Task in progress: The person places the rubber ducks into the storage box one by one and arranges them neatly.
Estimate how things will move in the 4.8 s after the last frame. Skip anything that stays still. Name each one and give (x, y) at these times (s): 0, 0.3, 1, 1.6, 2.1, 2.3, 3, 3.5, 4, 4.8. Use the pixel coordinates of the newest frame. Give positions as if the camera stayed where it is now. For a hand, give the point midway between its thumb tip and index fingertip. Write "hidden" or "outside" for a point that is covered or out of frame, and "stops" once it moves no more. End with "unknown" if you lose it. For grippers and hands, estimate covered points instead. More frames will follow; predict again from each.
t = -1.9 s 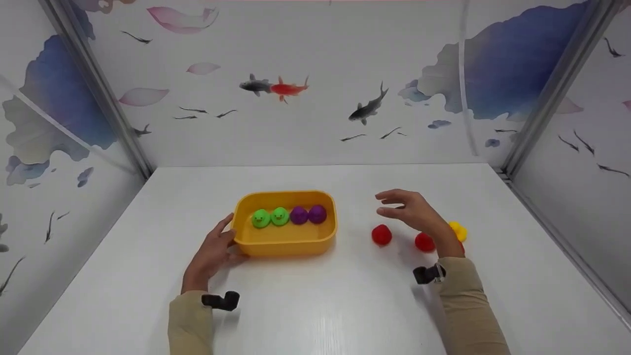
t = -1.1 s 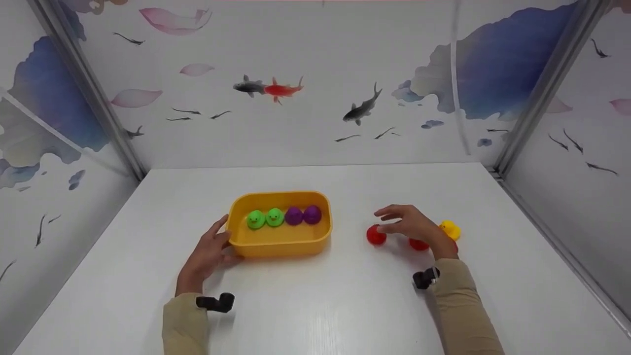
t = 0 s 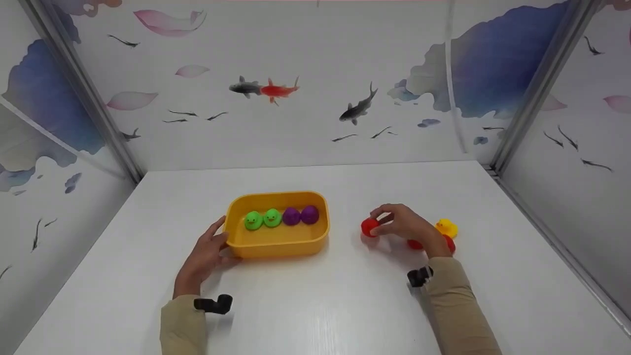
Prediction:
red rubber duck: (370, 228) (362, 216) (335, 206) (298, 207) (283, 206) (276, 206) (256, 223) (251, 234) stops
right hand: (373, 226) (367, 215) (339, 205) (302, 205) (286, 205) (280, 205) (260, 222) (256, 230) (253, 232) (284, 231)

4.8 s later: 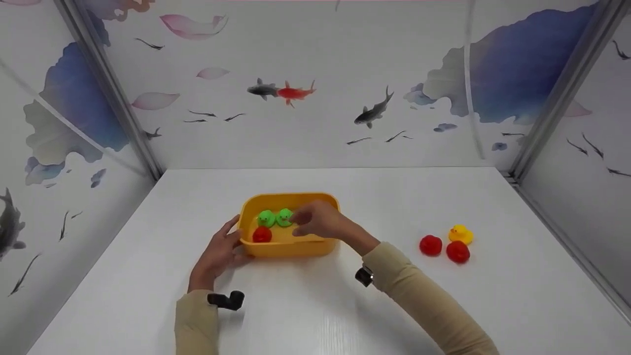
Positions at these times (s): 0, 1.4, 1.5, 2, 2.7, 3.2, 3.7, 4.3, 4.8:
yellow rubber duck: (460, 235) (460, 235) (460, 235) (460, 235) (460, 235) (462, 235) (461, 234) (451, 211) (431, 202)
right hand: (296, 231) (397, 194) (405, 192) (443, 197) (456, 218) (459, 227) (459, 229) (449, 207) (430, 198)

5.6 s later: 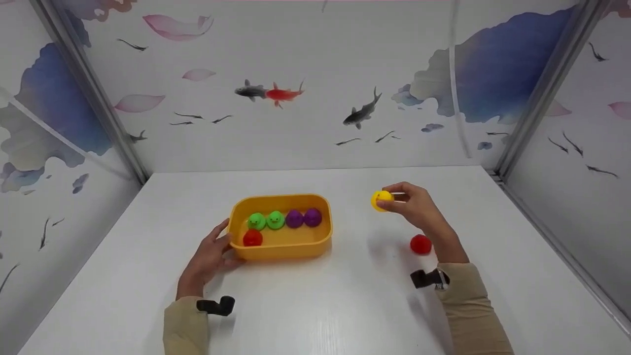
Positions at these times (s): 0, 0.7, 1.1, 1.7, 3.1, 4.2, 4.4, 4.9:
yellow rubber duck: (383, 201) (347, 209) (326, 207) (300, 209) (276, 233) stops
right hand: (385, 198) (350, 207) (329, 206) (304, 207) (281, 229) (302, 222) (323, 215) (378, 205)

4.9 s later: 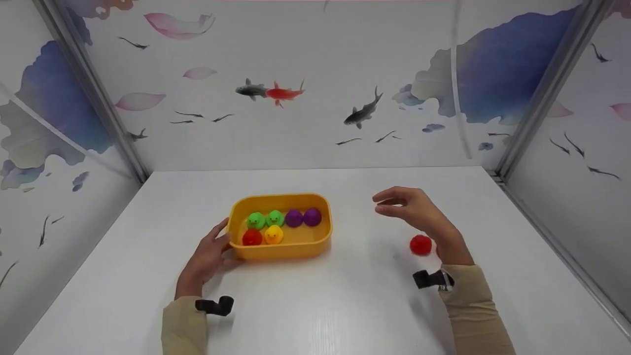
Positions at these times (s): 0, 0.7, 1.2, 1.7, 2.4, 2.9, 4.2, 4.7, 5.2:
red rubber duck: (421, 245) (421, 245) (421, 245) (420, 244) (412, 221) (392, 206) (323, 208) (304, 218) (295, 227)
right hand: (379, 205) (425, 218) (422, 234) (419, 239) (413, 222) (394, 207) (326, 208) (307, 216) (299, 226)

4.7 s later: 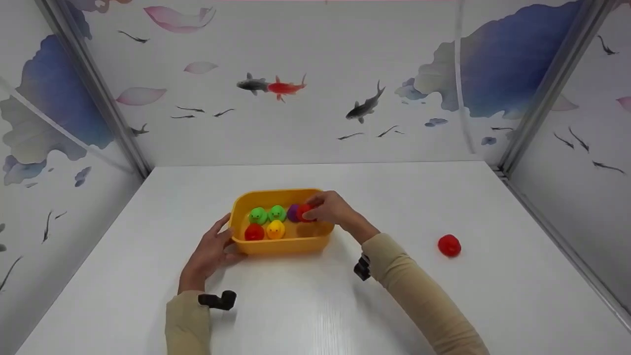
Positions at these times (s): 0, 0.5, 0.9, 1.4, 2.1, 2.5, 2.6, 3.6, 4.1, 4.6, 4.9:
red rubber duck: (306, 213) (297, 222) (297, 229) stops
red rubber duck: (450, 246) (450, 246) (450, 246) (450, 246) (450, 246) (450, 246) (450, 246) (450, 246) (449, 245) (445, 231) (434, 219)
right hand: (309, 211) (301, 221) (301, 226) (302, 218) (351, 210) (390, 203) (406, 199) (450, 233) (450, 243) (444, 230) (433, 218)

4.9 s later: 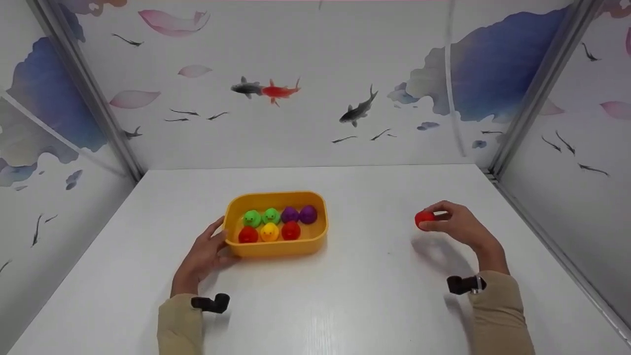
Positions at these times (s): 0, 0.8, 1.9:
red rubber duck: (425, 220) (361, 201) (309, 221)
right hand: (425, 220) (360, 200) (310, 218)

